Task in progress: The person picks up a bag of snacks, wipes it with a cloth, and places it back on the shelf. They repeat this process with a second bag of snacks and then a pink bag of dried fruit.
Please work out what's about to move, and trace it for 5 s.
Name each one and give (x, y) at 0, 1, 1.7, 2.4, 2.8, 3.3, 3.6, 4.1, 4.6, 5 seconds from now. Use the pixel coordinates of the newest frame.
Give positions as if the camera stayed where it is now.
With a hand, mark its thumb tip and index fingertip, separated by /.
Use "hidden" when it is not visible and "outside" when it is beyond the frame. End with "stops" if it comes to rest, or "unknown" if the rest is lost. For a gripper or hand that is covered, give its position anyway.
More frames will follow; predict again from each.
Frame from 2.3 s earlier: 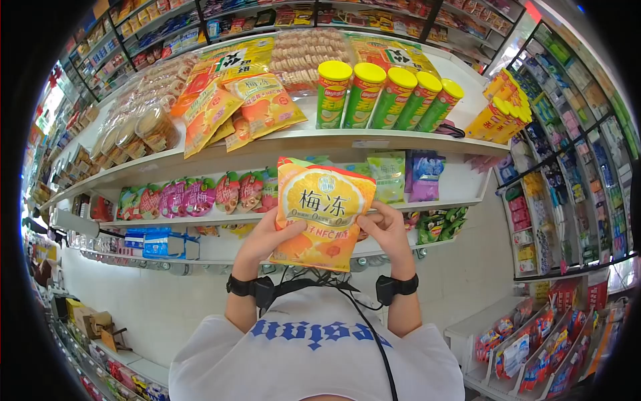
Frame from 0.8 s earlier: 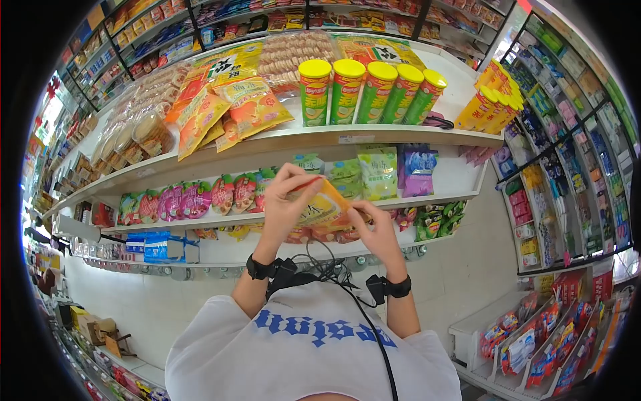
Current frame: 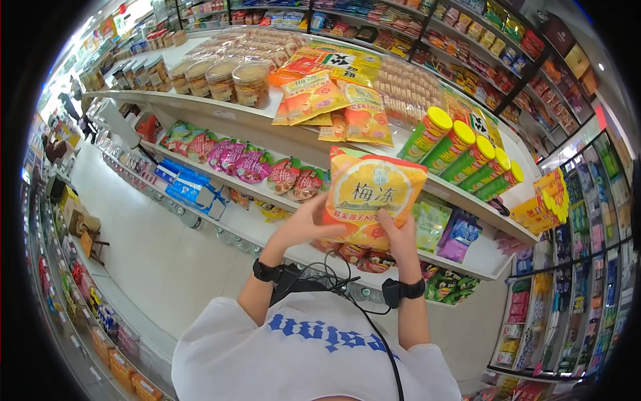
orange plum jelly bags: (371, 197) (206, 187) (208, 193) (247, 160) hidden hidden hidden hidden hidden (254, 169)
orange plum jelly bag: (314, 97) (314, 97) (298, 97) (295, 164) (308, 168) (318, 187) (301, 187) (278, 189) (274, 190) (299, 185)
orange plum jelly bag: (367, 115) (367, 115) (367, 115) (367, 115) (367, 115) (367, 115) (367, 115) (360, 109) (368, 109) (340, 161)
left hand: (344, 229)/(344, 193) (217, 216)/(210, 196) (214, 207)/(210, 194) (256, 177)/(274, 168) (291, 187)/(300, 177) (296, 198)/(307, 188) (288, 200)/(293, 189) (262, 206)/(268, 192) (258, 203)/(265, 191) (286, 196)/(292, 185)
right hand: (379, 212)/(380, 204) (241, 151)/(245, 120) (301, 115)/(296, 90) (291, 208)/(272, 184) (301, 235)/(286, 203) (329, 190)/(334, 182) (330, 178)/(342, 163) (356, 144)/(360, 112) (374, 137)/(378, 117) (354, 130)/(356, 115)

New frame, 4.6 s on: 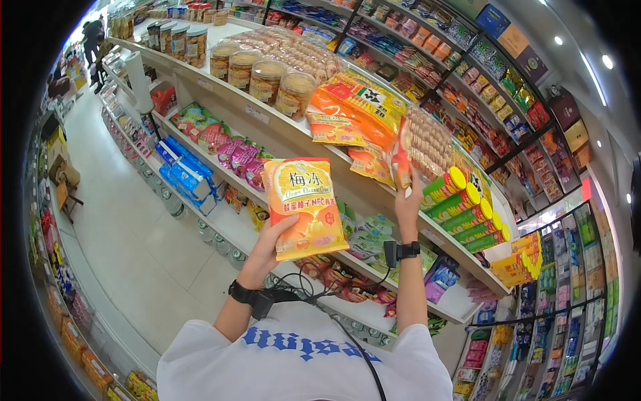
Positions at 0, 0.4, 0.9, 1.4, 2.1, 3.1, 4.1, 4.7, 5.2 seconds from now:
orange plum jelly bags: hidden (293, 183) (277, 180) hidden hidden hidden (343, 244) (404, 310) hidden
orange plum jelly bag: (306, 208) (330, 208) (314, 204) (282, 199) (268, 193) (319, 220) (354, 240) (419, 313) hidden
orange plum jelly bag: (402, 155) (372, 196) (356, 223) (345, 221) (341, 206) (332, 244) (362, 267) (411, 334) (433, 354)
left hand: (296, 218)/(299, 206) (321, 218)/(324, 208) (301, 214)/(303, 203) (261, 208)/(269, 204) (264, 210)/(261, 199) (307, 244)/(316, 240) (337, 270)/(345, 260) (404, 328)/(401, 322) (428, 351)/(424, 343)
right hand: (403, 181)/(412, 165) (393, 172)/(397, 160) (375, 209)/(382, 195) (357, 221)/(364, 210) (363, 212)/(363, 209) (352, 220)/(356, 205) (358, 273)/(397, 256) (412, 341)/(435, 326) (435, 362)/(453, 350)

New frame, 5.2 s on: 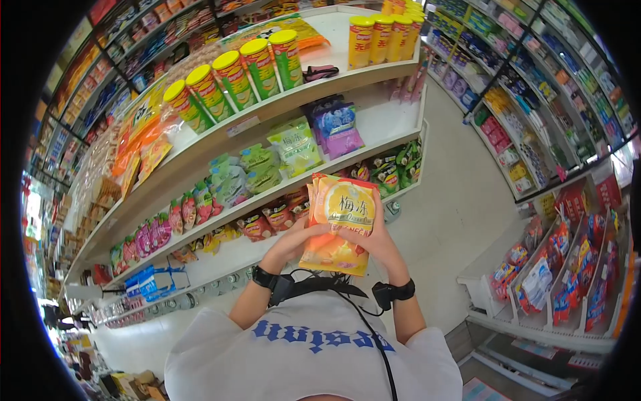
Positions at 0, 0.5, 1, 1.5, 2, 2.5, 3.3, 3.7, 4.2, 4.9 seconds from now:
orange plum jelly bag: (342, 223) (362, 204) (405, 141) (379, 99) (374, 107) (380, 104) (376, 105) stops
left hand: (327, 227)/(333, 215) (343, 202)/(351, 197) (399, 137)/(392, 127) (376, 100)/(371, 93) (354, 97)/(348, 97) (359, 96)/(351, 91) (352, 99)/(345, 95) (348, 98)/(342, 93) (373, 100)/(367, 99) (237, 210)/(246, 202)
right hand: (343, 232)/(374, 191) (367, 201)/(391, 182) (414, 137)/(412, 126) (387, 95)/(387, 80) (378, 94)/(377, 86) (368, 108)/(368, 101) (372, 113)/(368, 106) (372, 117)/(369, 110) (415, 113)/(414, 108) (381, 172)/(377, 174)

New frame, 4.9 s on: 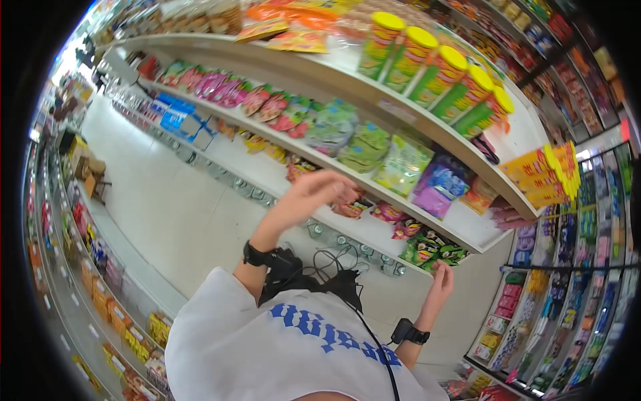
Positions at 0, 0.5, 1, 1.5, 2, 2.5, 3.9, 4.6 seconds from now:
orange plum jelly bag: (262, 30) (262, 30) (262, 30) (254, 23) (258, 14) (270, 41) (263, 96) (419, 338)
orange plum jelly bag: (299, 41) (299, 41) (299, 41) (299, 41) (293, 45) (313, 46) (315, 110) (461, 329)
left hand: (340, 186)/(351, 186) (244, 165)/(254, 161) (231, 79)/(232, 79) (252, 39)/(247, 21) (237, 26)/(240, 15) (247, 51)/(247, 47) (243, 106)/(263, 88) (429, 342)/(436, 322)
right hand: (444, 266)/(439, 263) (424, 244)/(418, 239) (348, 184)/(347, 179) (283, 54)/(302, 27) (287, 52)/(287, 43) (296, 63)/(298, 47) (283, 130)/(324, 102) (409, 352)/(441, 340)

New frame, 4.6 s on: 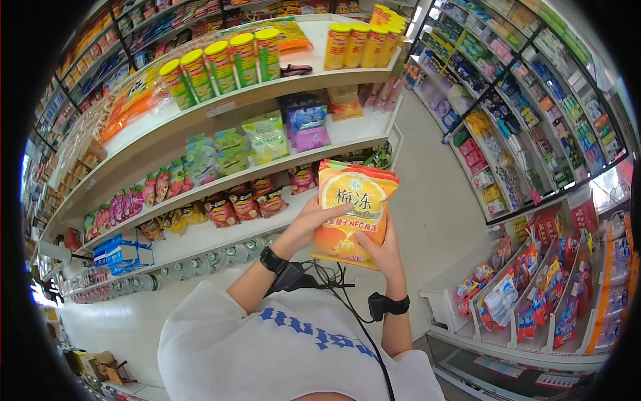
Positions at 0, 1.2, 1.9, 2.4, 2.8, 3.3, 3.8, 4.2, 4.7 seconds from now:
orange plum jelly bag: (353, 216) (366, 113) (356, 118) stops
orange plum jelly bag: (386, 180) (363, 105) hidden hidden hidden hidden hidden hidden hidden
pink cloth with black trim: (295, 70) (295, 70) (295, 70) (295, 70) (302, 68) (311, 71) (434, 129) (490, 156) (503, 140)
left hand: (351, 206)/(350, 192) (368, 119)/(360, 108) (352, 113)/(338, 113) (342, 76)/(337, 75) (316, 71)/(311, 67) (319, 68)/(315, 67) (435, 120)/(437, 108) (495, 146)/(491, 141) (507, 129)/(504, 126)
right hand: (358, 233)/(381, 204) (375, 117)/(377, 102) (365, 113)/(363, 109) (431, 123)/(427, 125) (440, 130)/(434, 132) (434, 138)/(430, 139) (447, 132)/(450, 119) (491, 156)/(490, 151) (511, 140)/(501, 135)

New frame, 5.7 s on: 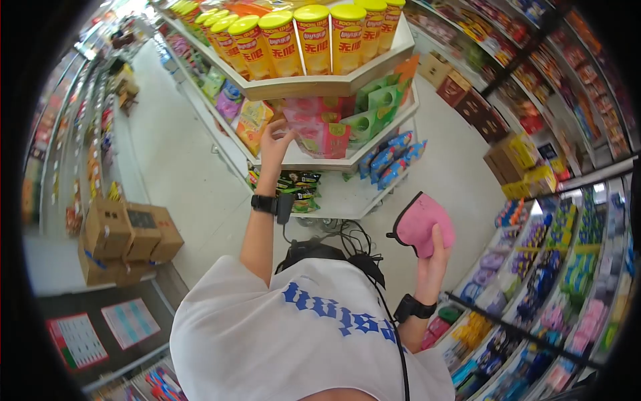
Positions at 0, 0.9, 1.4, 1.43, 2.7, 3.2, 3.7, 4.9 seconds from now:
pink cloth with black trim: (424, 225) (427, 172) (394, 184) (395, 183) (430, 171) (405, 166) (391, 149) (425, 176)
pink dried fruit pouch: (319, 137) (329, 163) (348, 162) (350, 163) (388, 146) (397, 137) (418, 141) (382, 153)
left hand: (294, 130)/(287, 124) (316, 138)/(316, 135) (310, 121)/(313, 113) (315, 124)/(318, 115) (379, 166)/(380, 148) (395, 187)/(393, 151) (391, 197)/(398, 172) (358, 149)/(343, 128)
right hand: (437, 227)/(440, 216) (429, 172)/(427, 160) (380, 181)/(377, 173) (384, 178)/(381, 170) (416, 167)/(413, 155) (393, 186)/(402, 149) (374, 176)/(376, 136) (405, 174)/(405, 162)

